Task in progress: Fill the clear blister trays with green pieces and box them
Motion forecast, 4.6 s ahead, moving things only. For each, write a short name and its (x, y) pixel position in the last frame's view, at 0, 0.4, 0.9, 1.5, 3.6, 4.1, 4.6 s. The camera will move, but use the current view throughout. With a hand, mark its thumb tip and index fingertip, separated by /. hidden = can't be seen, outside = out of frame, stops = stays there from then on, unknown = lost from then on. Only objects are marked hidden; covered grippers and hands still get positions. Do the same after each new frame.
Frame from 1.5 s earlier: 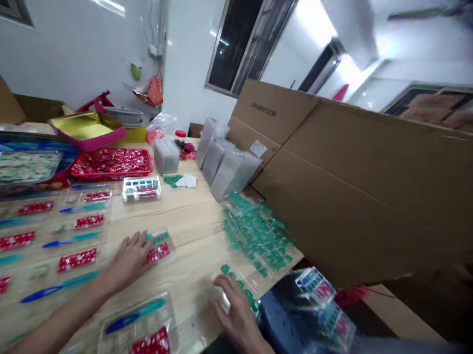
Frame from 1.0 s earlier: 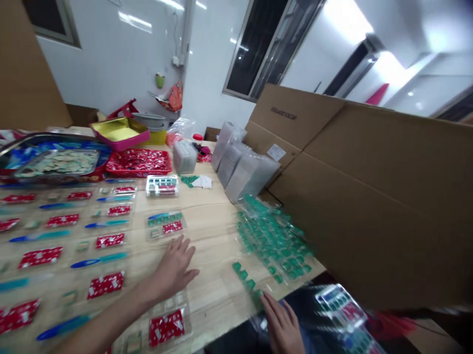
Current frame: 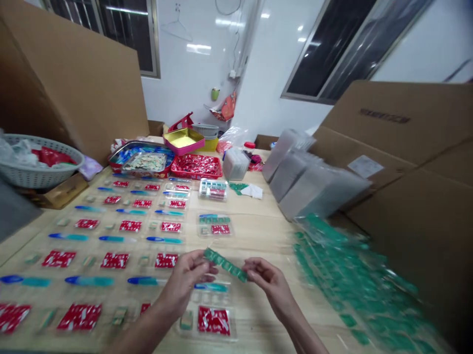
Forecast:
clear blister tray with blue pen and red packet: (208, 310) (209, 311) (224, 312) (220, 227) hidden hidden hidden
clear blister tray with blue pen and red packet: (162, 254) (162, 254) (162, 254) (162, 254) hidden hidden (201, 258)
clear blister tray with blue pen and red packet: (139, 304) (139, 304) (139, 304) (139, 304) hidden hidden (195, 302)
clear lid with green pieces: (225, 265) (209, 299) (223, 302) (220, 221) hidden hidden hidden
left hand: (213, 264)/(217, 259) (179, 305)/(184, 284) (194, 314)/(202, 296) (203, 233)/(206, 221) unknown
right hand: (248, 270)/(246, 262) (229, 291)/(229, 294) (247, 306)/(243, 294) (236, 225)/(234, 217) (283, 248)/(288, 230) (365, 252)/(340, 234) unknown

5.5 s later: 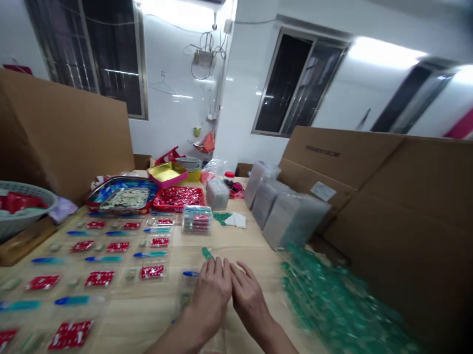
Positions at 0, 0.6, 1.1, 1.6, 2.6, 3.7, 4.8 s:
clear blister tray with blue pen and red packet: (197, 285) (197, 285) (203, 289) (202, 277) (198, 271) stops
clear blister tray with blue pen and red packet: outside (203, 341) stops
clear lid with green pieces: (211, 258) (202, 268) (203, 281) (202, 270) (198, 264) stops
clear lid with green pieces: hidden hidden hidden (302, 255) (233, 263) (219, 291) (220, 296)
left hand: (222, 283)/(228, 259) (185, 261)/(184, 260) (181, 276)/(181, 267) (204, 288)/(203, 269) (240, 283)/(242, 263) (210, 301)/(223, 283) (213, 303)/(223, 292)
right hand: (236, 279)/(222, 264) (221, 272)/(221, 272) (226, 290)/(224, 289) (290, 274)/(279, 262) (253, 270)/(247, 273) (227, 295)/(232, 304) (227, 297)/(229, 311)

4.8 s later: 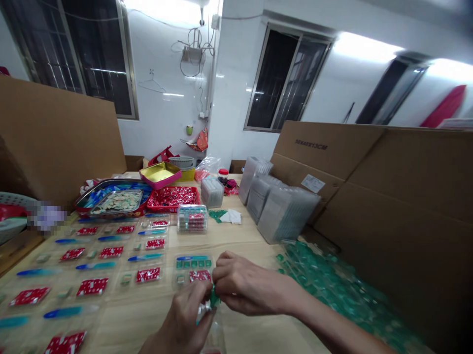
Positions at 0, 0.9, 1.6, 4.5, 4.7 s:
clear blister tray with blue pen and red packet: (199, 342) (199, 342) (196, 353) hidden hidden
clear lid with green pieces: (214, 295) (196, 278) (196, 339) hidden hidden
clear lid with green pieces: hidden hidden hidden (205, 252) (182, 265)
left hand: (207, 303)/(217, 291) (183, 278)/(180, 269) (168, 338)/(168, 333) (204, 285)/(213, 268) (180, 293)/(194, 275)
right hand: (220, 296)/(223, 309) (225, 289)/(222, 263) (223, 346)/(224, 338) (228, 293)/(214, 277) (209, 289)/(203, 271)

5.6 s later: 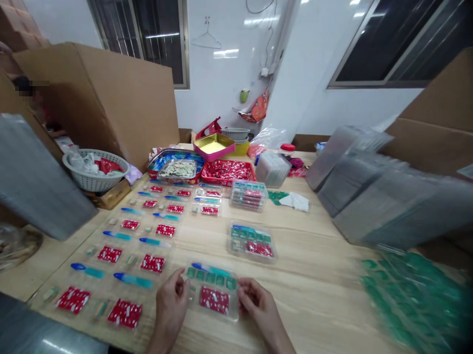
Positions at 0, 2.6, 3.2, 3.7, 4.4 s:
clear blister tray with blue pen and red packet: (211, 290) (259, 216) stops
clear lid with green pieces: (211, 278) (259, 212) stops
clear lid with green pieces: hidden hidden outside (354, 249) (215, 241)
right hand: (236, 288)/(235, 286) outside outside (404, 271)/(419, 234) (252, 266)/(250, 255)

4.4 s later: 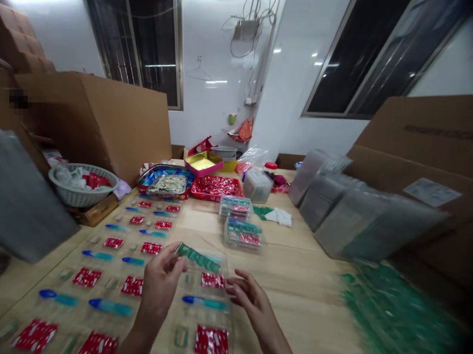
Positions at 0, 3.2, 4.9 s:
clear blister tray with blue pen and red packet: (207, 277) hidden (237, 259)
clear lid with green pieces: (200, 259) (248, 225) (248, 225)
clear lid with green pieces: hidden (304, 281) (237, 253)
left hand: (186, 256)/(183, 243) (296, 294)/(310, 275) unknown
right hand: (236, 284)/(235, 273) (355, 325)/(326, 300) (264, 264)/(259, 253)

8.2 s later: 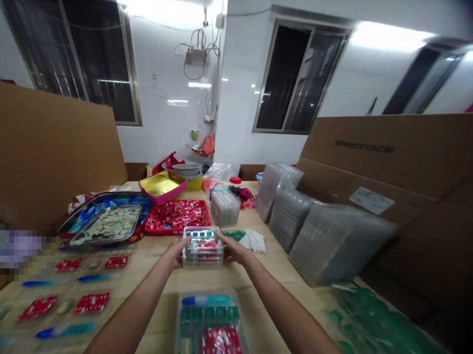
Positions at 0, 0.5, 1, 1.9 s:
stack of filled blister trays: (202, 247) (203, 253) (206, 246) (210, 332)
left hand: (194, 233)/(190, 246) (196, 258)/(193, 241) (199, 256)/(193, 229) (195, 296)/(189, 309)
right hand: (217, 230)/(218, 245) (216, 259)/(213, 234) (218, 255)/(215, 230) (233, 288)/(223, 307)

